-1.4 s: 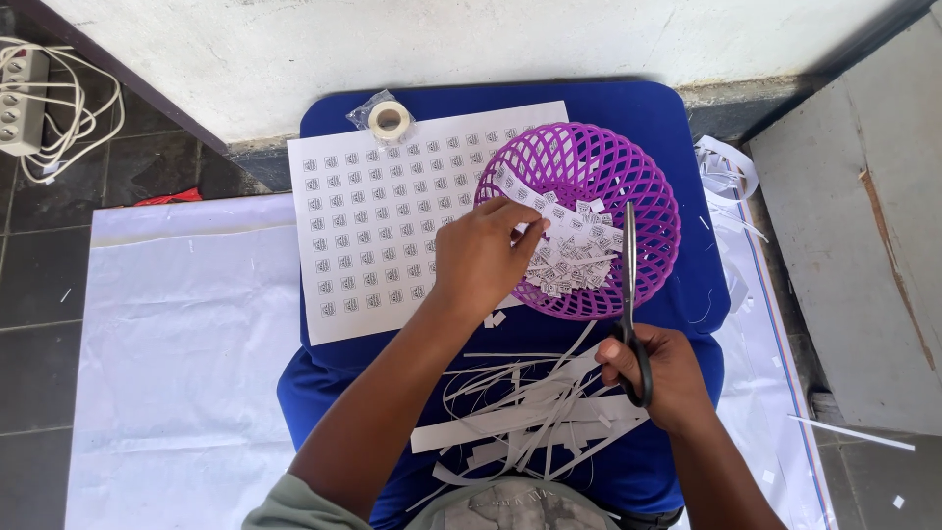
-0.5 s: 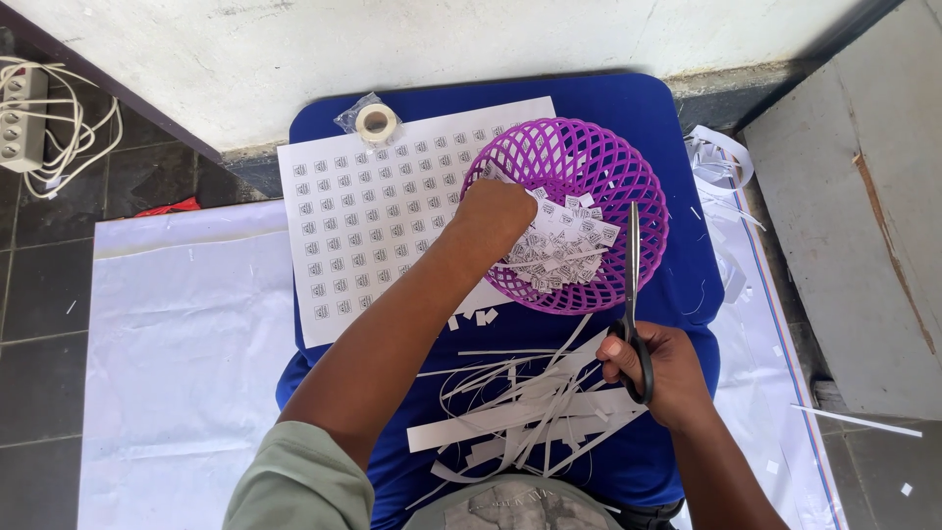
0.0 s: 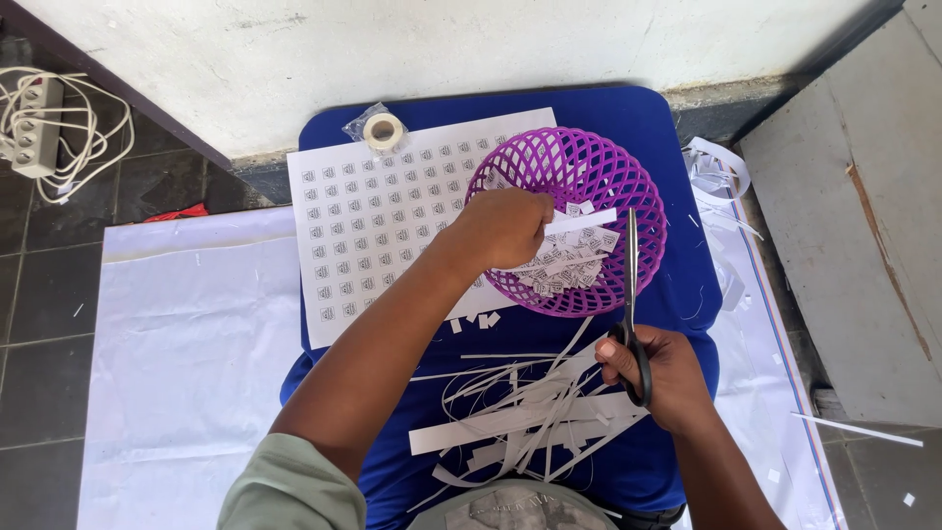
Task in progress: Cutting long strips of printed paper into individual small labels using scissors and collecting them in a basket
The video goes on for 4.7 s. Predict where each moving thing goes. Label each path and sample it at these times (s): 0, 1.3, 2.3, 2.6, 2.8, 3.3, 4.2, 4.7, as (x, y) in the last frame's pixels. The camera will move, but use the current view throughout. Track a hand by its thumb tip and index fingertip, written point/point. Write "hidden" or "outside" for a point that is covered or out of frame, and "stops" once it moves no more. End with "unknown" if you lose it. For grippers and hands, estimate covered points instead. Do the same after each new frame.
black-handled scissors: (630, 314) (661, 273) (673, 280) (597, 286) (564, 328) (566, 335) stops
printed label strip: (574, 222) (558, 288) (507, 300) (477, 281) (465, 278) (481, 285) (469, 289) (469, 291)
left hand: (532, 228)/(539, 222) (545, 318)/(562, 278) (542, 320)/(535, 300) (516, 288)/(513, 273) (506, 285)/(505, 271) (518, 292)/(519, 286) (513, 295)/(503, 273) (515, 301)/(505, 278)
right hand: (602, 341)/(604, 359) (587, 301)/(598, 294) (568, 289)/(574, 299) (543, 340)/(549, 335) (530, 393)/(532, 367) (537, 416)/(541, 392) (545, 415)/(544, 390) (542, 412)/(550, 394)

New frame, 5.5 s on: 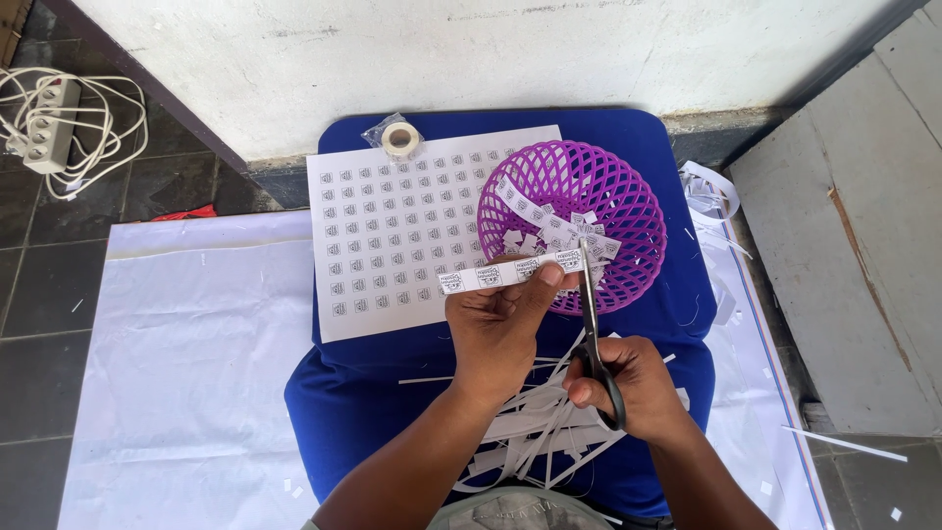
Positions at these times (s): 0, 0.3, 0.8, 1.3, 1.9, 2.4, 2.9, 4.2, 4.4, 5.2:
black-handled scissors: (590, 328) (666, 276) (701, 262) (592, 314) (584, 332) (588, 331) (591, 324) (593, 335) (592, 334) (729, 299)
printed label strip: (511, 272) (533, 280) (548, 276) (525, 267) (520, 271) (522, 269) (525, 259) (536, 273) (532, 275) (585, 312)
left hand: (555, 279)/(545, 252) (586, 284)/(574, 276) (573, 286)/(567, 280) (558, 268)/(557, 266) (560, 274)/(554, 264) (564, 274)/(561, 265) (570, 259)/(570, 252) (568, 280)/(565, 271) (570, 278)/(566, 270) (622, 319)/(625, 311)
right hand: (569, 397)/(571, 386) (596, 309)/(597, 312) (613, 282)/(620, 290) (550, 369)/(556, 349) (556, 401)/(566, 391) (558, 397)/(568, 387) (563, 393)/(572, 382) (571, 406)/(576, 396) (571, 401)/(577, 394) (626, 320)/(635, 322)

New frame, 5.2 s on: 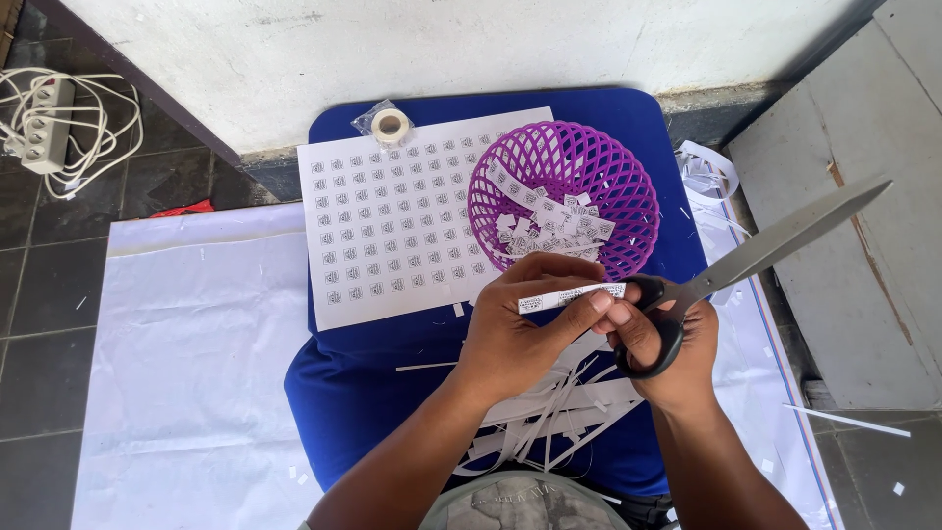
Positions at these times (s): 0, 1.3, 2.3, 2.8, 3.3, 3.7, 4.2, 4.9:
black-handled scissors: (715, 278) (589, 344) (594, 325) (587, 329) (599, 338) (598, 337) (591, 336) (741, 290)
printed label strip: (571, 296) (548, 276) (548, 258) (540, 264) (544, 266) (549, 266) (541, 272) (593, 305)
left hand: (606, 301)/(609, 292) (562, 290)/(551, 271) (573, 271)/(565, 254) (558, 274)/(556, 264) (553, 273)/(548, 262) (563, 278)/(558, 266) (560, 276)/(554, 267) (594, 320)/(602, 307)
right hand: (613, 302)/(623, 304) (567, 422)/(565, 394) (566, 395)/(573, 380) (567, 405)/(572, 382) (573, 400)/(587, 389) (573, 405)/(579, 388) (563, 401)/(574, 392) (628, 303)/(636, 302)

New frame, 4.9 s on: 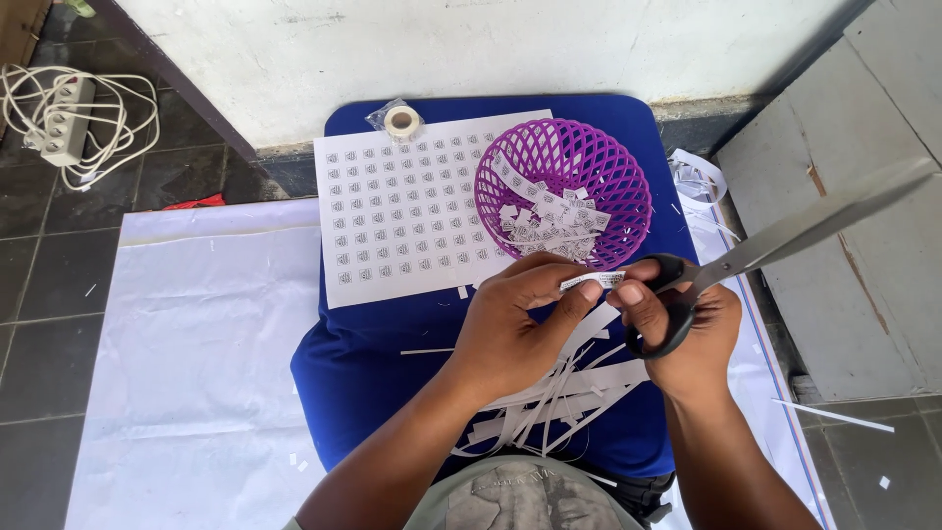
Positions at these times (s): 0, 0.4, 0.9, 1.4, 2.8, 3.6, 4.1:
black-handled scissors: (727, 268) (726, 275) (582, 318) (579, 300) (575, 319) (552, 312) (550, 355)
printed label strip: (593, 280) (604, 284) (561, 221) (552, 224) (568, 239) (527, 226) (536, 184)
left hand: (594, 286)/(602, 277) (582, 286)/(586, 281) (536, 239)/(538, 230) (552, 237)/(554, 229) (537, 255)/(540, 243) (511, 229)/(517, 224) (537, 192)/(537, 189)
right hand: (625, 281)/(632, 282) (622, 290)/(640, 291) (557, 375)/(549, 341) (563, 361)/(567, 348) (568, 382)/(565, 375) (541, 355)/(546, 367) (539, 383)/(550, 407)

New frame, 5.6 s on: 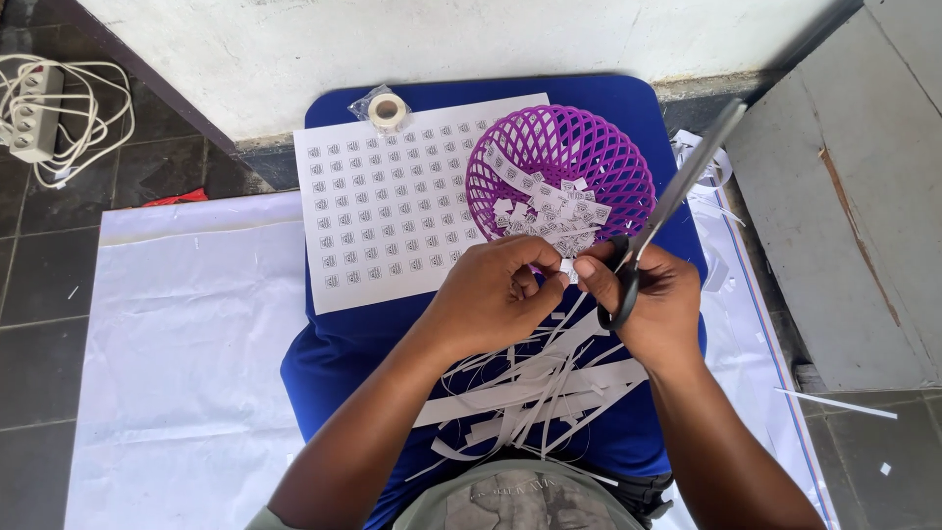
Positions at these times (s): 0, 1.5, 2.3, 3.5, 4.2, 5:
black-handled scissors: (653, 227) (565, 296) (572, 299) (665, 318) (684, 314) (681, 311)
printed label strip: (568, 269) (547, 224) (551, 229) hidden hidden hidden
bunch of white paper offcuts: (530, 392) (530, 392) (530, 392) (530, 392) (510, 394) (499, 374)
left hand: (554, 279)/(560, 276) (535, 240)/(530, 230) (548, 245)/(541, 234) (453, 321)/(453, 312) (447, 350)/(453, 326) (473, 321)/(492, 293)
right hand: (576, 260)/(588, 259) (536, 355)/(544, 339) (542, 352)/(555, 347) (632, 312)/(636, 325) (644, 306)/(638, 320) (640, 306)/(635, 319)

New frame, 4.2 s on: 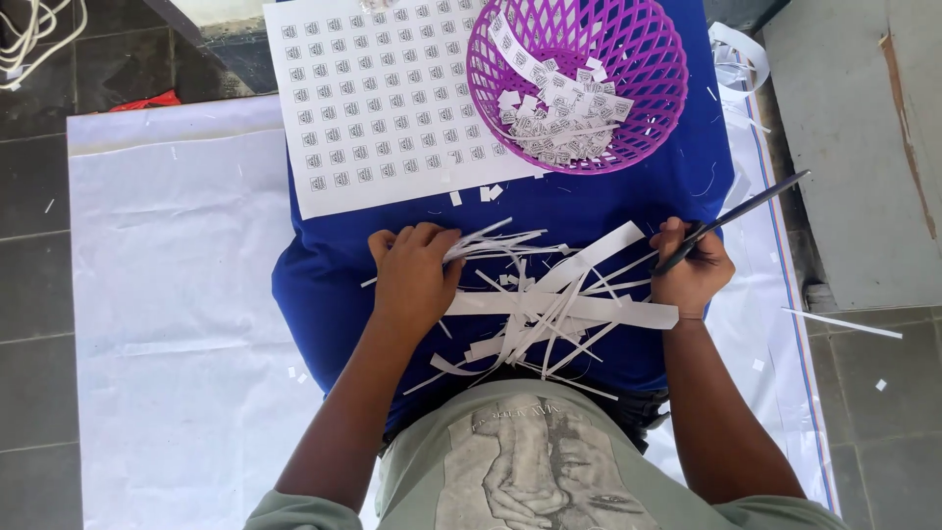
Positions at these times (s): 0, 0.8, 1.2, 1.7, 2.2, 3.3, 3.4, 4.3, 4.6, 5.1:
black-handled scissors: (717, 224) (713, 221) (707, 219) (698, 218) (693, 218) (700, 223) (720, 215) (687, 213) (671, 214) (712, 190)
bunch of white paper offcuts: (523, 306) (511, 285) (508, 272) (506, 277) (508, 279) (509, 282) (512, 288) (517, 291) (507, 289) (507, 289)
left hand: (454, 261)/(461, 236) (482, 230)/(504, 200) (508, 264)/(527, 255) (532, 291)/(518, 268) (527, 287)/(517, 274) (515, 304)/(525, 260) (527, 334)/(531, 303) (538, 282)/(547, 247) (437, 168)/(428, 142) (330, 156)/(284, 136)
right hand: (672, 215)/(663, 231) (667, 215)/(660, 230) (662, 214)/(656, 230) (654, 214)/(650, 231) (653, 214)/(652, 234) (656, 217)/(653, 236) (671, 212)/(659, 230) (651, 216)/(652, 219) (640, 214)/(645, 219) (668, 190)/(662, 202)

